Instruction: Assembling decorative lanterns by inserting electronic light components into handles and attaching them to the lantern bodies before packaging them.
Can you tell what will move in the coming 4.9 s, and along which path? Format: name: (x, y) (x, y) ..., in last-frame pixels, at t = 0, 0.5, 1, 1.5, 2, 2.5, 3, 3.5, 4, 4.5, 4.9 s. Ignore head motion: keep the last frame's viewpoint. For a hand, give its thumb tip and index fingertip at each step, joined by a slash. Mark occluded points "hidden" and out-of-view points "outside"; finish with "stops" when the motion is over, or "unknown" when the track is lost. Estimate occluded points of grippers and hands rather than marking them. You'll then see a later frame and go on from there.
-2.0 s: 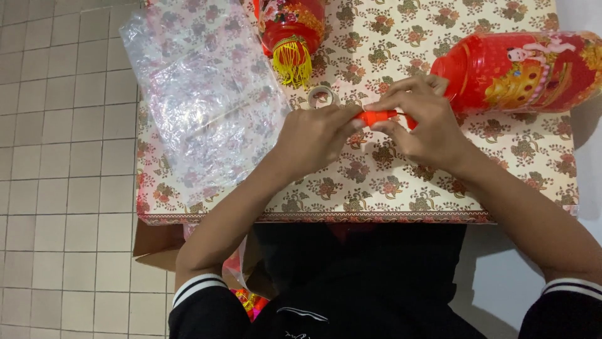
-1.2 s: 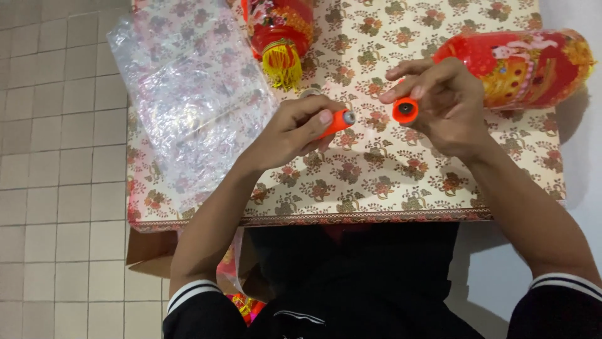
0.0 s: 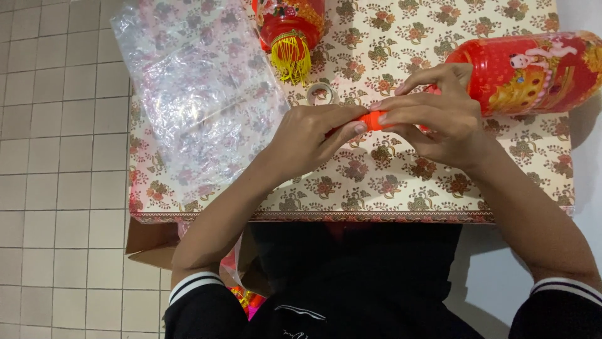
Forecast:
red printed lantern with yellow tassel: (525, 74) (520, 69) (520, 63) (524, 63) (532, 82) (529, 101) (534, 93) (547, 113) (509, 98) (479, 85) (434, 105)
orange lantern handle tube: (344, 125) (341, 121) (343, 121) (349, 127) (345, 116) (350, 123) (345, 113) (347, 108) (321, 108) (313, 109) (303, 111)
orange handle cap with wire: (381, 120) (380, 118) (377, 119) (380, 126) (376, 115) (381, 121) (380, 110) (381, 106) (339, 63) (320, 54) (299, 50)
left hand: (362, 126)/(372, 114) (367, 128)/(365, 108) (364, 128)/(365, 108) (361, 132)/(368, 113) (364, 126)/(365, 104) (372, 133)/(371, 108) (366, 125)/(366, 101) (369, 116)/(369, 91) (330, 74)/(341, 84) (307, 64)/(327, 47) (307, 87)/(321, 38)
right hand: (383, 124)/(384, 121) (377, 124)/(375, 110) (375, 111)/(383, 125) (378, 121)/(385, 134) (375, 111)/(379, 113) (380, 105)/(383, 134) (377, 111)/(375, 99) (379, 98)/(381, 93) (428, 103)/(458, 30) (434, 97)/(471, 13) (481, 70)/(440, 33)

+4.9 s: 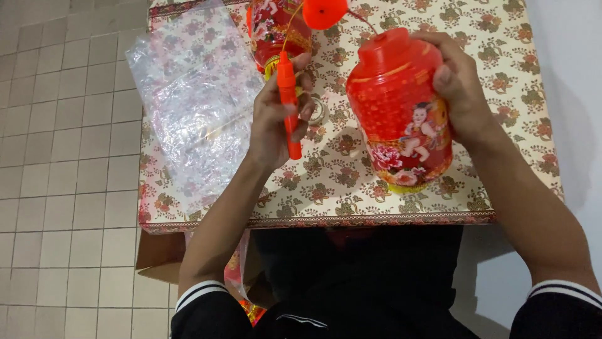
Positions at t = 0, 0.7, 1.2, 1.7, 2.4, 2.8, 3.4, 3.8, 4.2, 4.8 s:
red printed lantern with yellow tassel: (401, 108) (404, 109) (412, 90) (452, 38) (432, 35) stops
orange lantern handle tube: (292, 121) (304, 107) (300, 110) (310, 110) (331, 133) (329, 131) (328, 125) (262, 79) (285, 90) (304, 98)
orange handle cap with wire: (285, 68) (316, 66) (310, 67) (335, 91) (362, 125) (363, 126) (361, 123) (349, 115) (340, 109) (348, 123)
blue and white battery: hidden hidden hidden hidden hidden hidden hidden (326, 111) (303, 103) (303, 103)
left hand: (293, 100)/(304, 57) (293, 90)/(290, 45) (297, 90)/(303, 59) (327, 103)/(324, 101) (350, 139)/(346, 122) (347, 138)/(345, 125) (339, 128)/(340, 119) (276, 76)/(274, 70) (297, 93)/(301, 83) (328, 108)/(335, 106)
right hand: (436, 76)/(408, 47) (466, 89)/(420, 45) (449, 94)/(442, 23) (405, 97)/(410, 36) (359, 136)/(358, 114) (358, 132)/(361, 115) (354, 127)/(357, 115) (340, 111)/(344, 106) (325, 115)/(333, 99) (331, 129)/(345, 123)

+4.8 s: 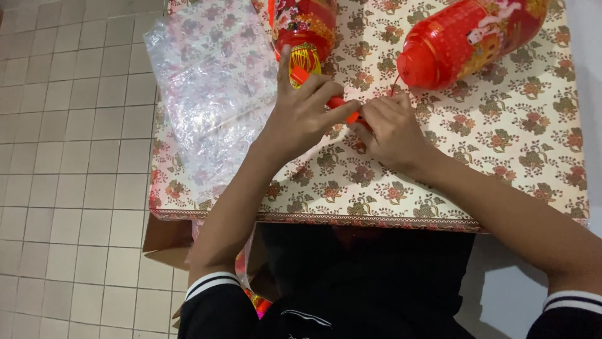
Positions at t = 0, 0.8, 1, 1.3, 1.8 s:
orange lantern handle tube: (322, 93) (264, 57) (286, 67) (310, 87) (349, 133)
orange handle cap with wire: (365, 121) (355, 117) (356, 111) (358, 102) (380, 123)
left hand: (345, 105)/(353, 104) (278, 57)/(271, 41) (297, 66)/(295, 53) (334, 95)/(324, 75) (373, 139)/(373, 111)
right hand: (347, 127)/(361, 122) (348, 118)/(359, 110) (346, 117)/(350, 101) (349, 107)/(349, 75) (368, 139)/(396, 119)

